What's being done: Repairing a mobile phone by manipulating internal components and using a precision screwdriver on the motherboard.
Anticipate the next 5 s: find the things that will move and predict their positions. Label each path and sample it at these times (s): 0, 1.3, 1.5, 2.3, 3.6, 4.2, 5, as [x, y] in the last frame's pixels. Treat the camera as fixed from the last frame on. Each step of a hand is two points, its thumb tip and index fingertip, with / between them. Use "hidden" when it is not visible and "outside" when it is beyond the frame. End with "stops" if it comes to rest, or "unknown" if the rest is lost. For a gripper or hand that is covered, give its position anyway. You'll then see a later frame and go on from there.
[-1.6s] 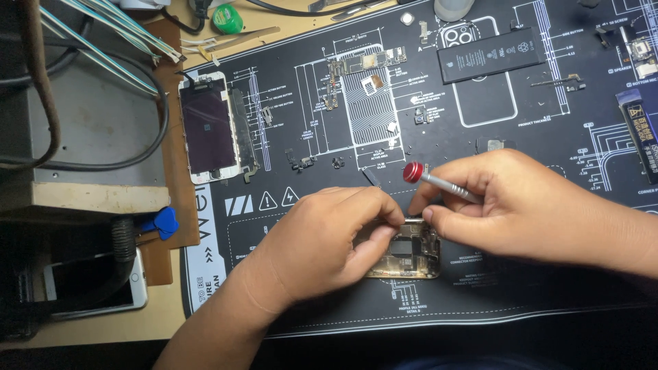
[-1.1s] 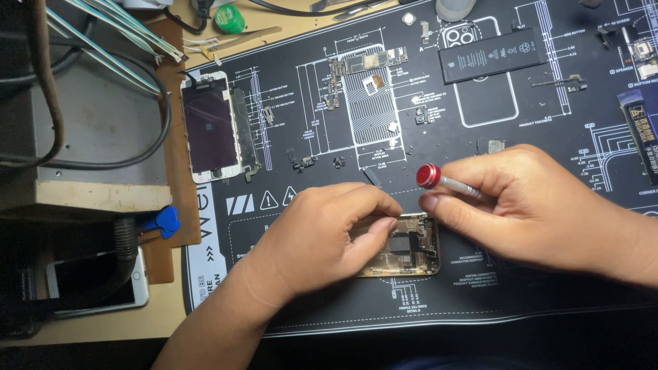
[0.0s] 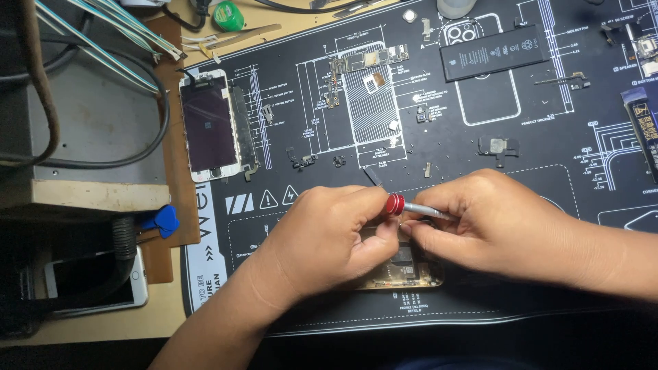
silver precision screwdriver with red cap: [424, 210] [421, 216] [420, 217] [423, 214] [420, 225] stops
gold phone rear housing: [391, 265] [387, 270] [385, 270] [383, 266] [380, 279] stops
left hand: [388, 224]/[366, 229] [385, 231]/[368, 229] [385, 230]/[373, 227] [380, 212]/[379, 214] [364, 249]/[371, 241] [380, 236]/[367, 244] [370, 242]/[379, 239]
right hand: [411, 229]/[449, 246] [412, 235]/[447, 245] [411, 236]/[450, 244] [409, 236]/[448, 245] [416, 244]/[450, 252] [418, 242]/[436, 254] [415, 243]/[455, 253]

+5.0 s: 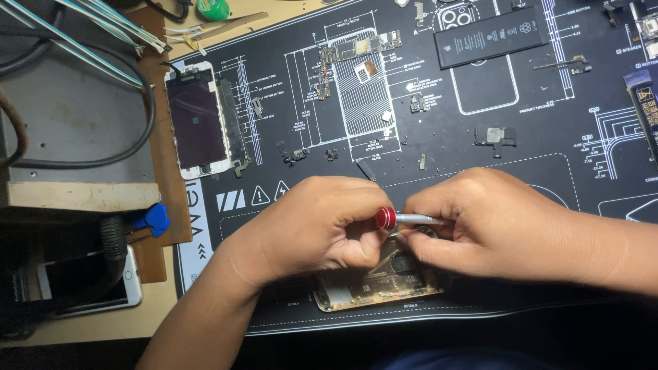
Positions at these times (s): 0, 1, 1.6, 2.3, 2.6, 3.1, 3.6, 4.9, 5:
silver precision screwdriver with red cap: [416, 219] [418, 215] [533, 93] [606, 32] [605, 26] [600, 28] [572, 48] [475, 157] [472, 155]
gold phone rear housing: [376, 275] [382, 271] [384, 264] stops
small black antenna flex with thin cable: [570, 65] [570, 65] [570, 64] [570, 63] [569, 66] [565, 64] [542, 82] [418, 229] [412, 231]
left hand: [363, 239]/[372, 235] [378, 236]/[360, 233] [373, 230]/[370, 231] [357, 211]/[356, 218] [356, 211]/[358, 217] [357, 210]/[356, 214] [363, 212]/[366, 216] [411, 233]/[394, 229] [398, 229]/[386, 229]
right hand: [410, 238]/[451, 248] [415, 232]/[448, 235] [542, 117]/[528, 108] [603, 54]/[586, 67] [603, 52]/[600, 76] [597, 54]/[596, 69] [559, 80]/[568, 88] [451, 182]/[428, 186] [448, 180]/[429, 185]

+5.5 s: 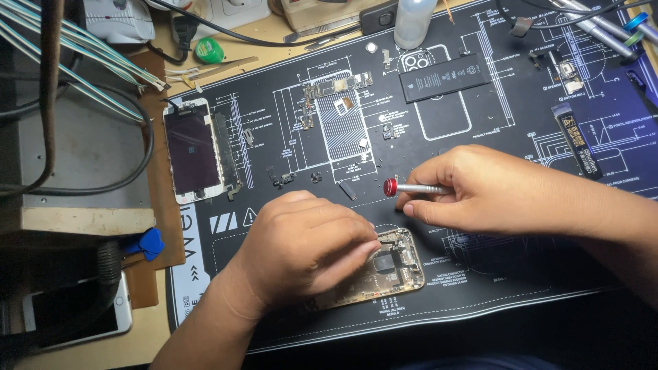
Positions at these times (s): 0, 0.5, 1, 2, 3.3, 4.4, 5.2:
silver precision screwdriver with red cap: [422, 189] [422, 193] [418, 208] [412, 208] stops
right hand: [409, 211]/[405, 222] [409, 219]/[420, 231] [409, 238]/[399, 238] [399, 236]/[423, 238] [404, 240]/[427, 237] [407, 240]/[425, 238] [408, 241]/[419, 235]

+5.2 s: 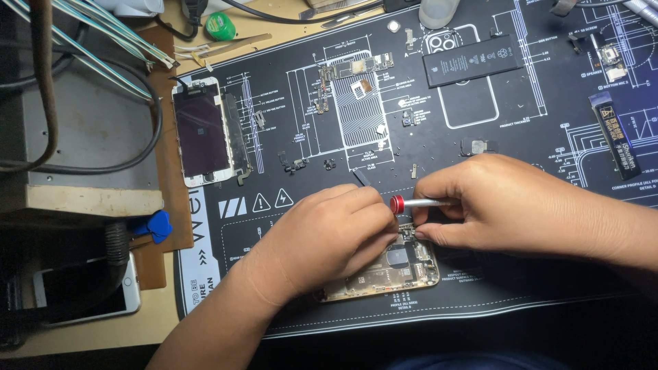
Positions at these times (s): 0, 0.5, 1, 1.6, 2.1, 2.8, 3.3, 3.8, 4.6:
silver precision screwdriver with red cap: [428, 202] [427, 205] [426, 203] [427, 203] [428, 201] [427, 205] [427, 206] [431, 202] outside
gold phone rear housing: [380, 265] [380, 265] [381, 264] [381, 265] [385, 267] [386, 268] [391, 264] [405, 264] [406, 263]
left hand: [394, 232]/[378, 230] [393, 234]/[375, 232] [391, 233]/[380, 230] [399, 230]/[380, 227] [394, 230]/[384, 230] [396, 229]/[382, 231] [397, 224]/[380, 226] [406, 222]/[405, 221] [401, 227]/[422, 224]
right hand: [425, 234]/[437, 229] [421, 234]/[442, 234] [421, 231]/[446, 229] [422, 230]/[443, 228] [427, 231]/[448, 229] [429, 228]/[451, 224] [429, 225]/[448, 227] [422, 234]/[458, 221] [589, 11]/outside

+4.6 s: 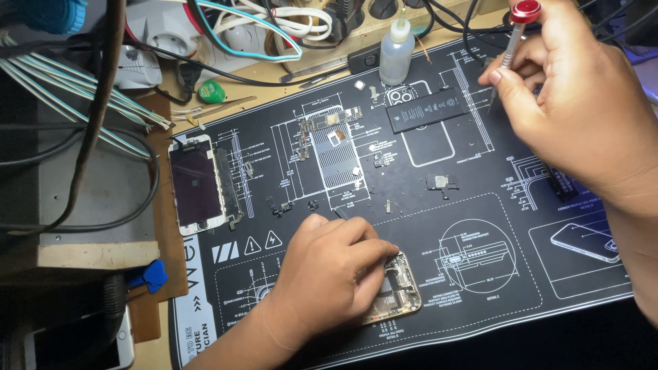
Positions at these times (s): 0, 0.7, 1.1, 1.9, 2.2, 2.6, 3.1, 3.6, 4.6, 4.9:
silver precision screwdriver with red cap: [508, 58] [503, 54] [502, 56] [446, 97] [443, 101] [444, 100] [446, 100] [448, 100] [450, 100] [459, 99]
left hand: [377, 259]/[396, 255] [379, 258]/[393, 254] [376, 256]/[391, 253] [375, 254]/[389, 250] [375, 253]/[389, 250] [375, 252]/[390, 251] [374, 254]/[390, 250] [374, 254]/[390, 250] [376, 253]/[388, 250] [368, 252]/[373, 251]
right hand: [499, 78]/[511, 17] [494, 74]/[512, 1] [496, 71]/[516, 5] [431, 105]/[458, 43] [426, 106]/[454, 49] [427, 105]/[455, 49] [428, 104]/[456, 48] [431, 104]/[463, 49] [433, 106]/[466, 47] [441, 102]/[488, 38]

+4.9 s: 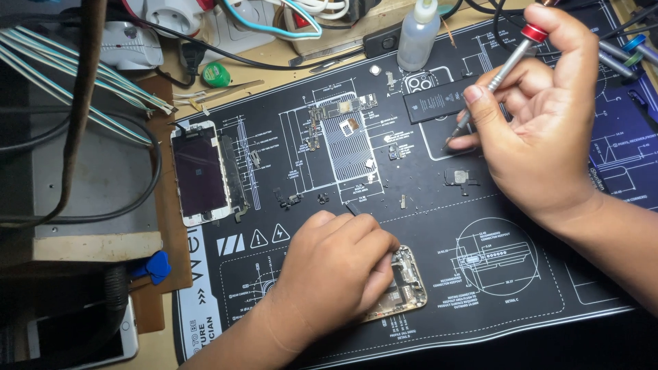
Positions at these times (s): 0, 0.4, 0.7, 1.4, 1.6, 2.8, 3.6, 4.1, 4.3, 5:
silver precision screwdriver with red cap: [491, 87] [474, 202] [451, 229] [398, 245] [387, 234] [349, 240] [346, 238] [342, 238] stops
gold phone rear housing: [393, 286] [350, 288] [332, 294] [317, 289] stops
left hand: [382, 251]/[387, 250] [345, 245]/[343, 245] [331, 249]/[331, 247] [307, 244]/[317, 245] [307, 244]/[315, 246] [301, 238]/[311, 242] [302, 238]/[309, 240] [304, 238]/[308, 241] [307, 238]/[306, 243] [308, 235]/[305, 237]
right hand: [469, 91]/[531, 18] [439, 208]/[452, 199] [415, 239]/[424, 229] [395, 250]/[380, 246] [399, 244]/[380, 237] [380, 260]/[357, 234] [377, 258]/[356, 233] [372, 258]/[354, 236] [375, 262]/[356, 236] [374, 264]/[349, 242]

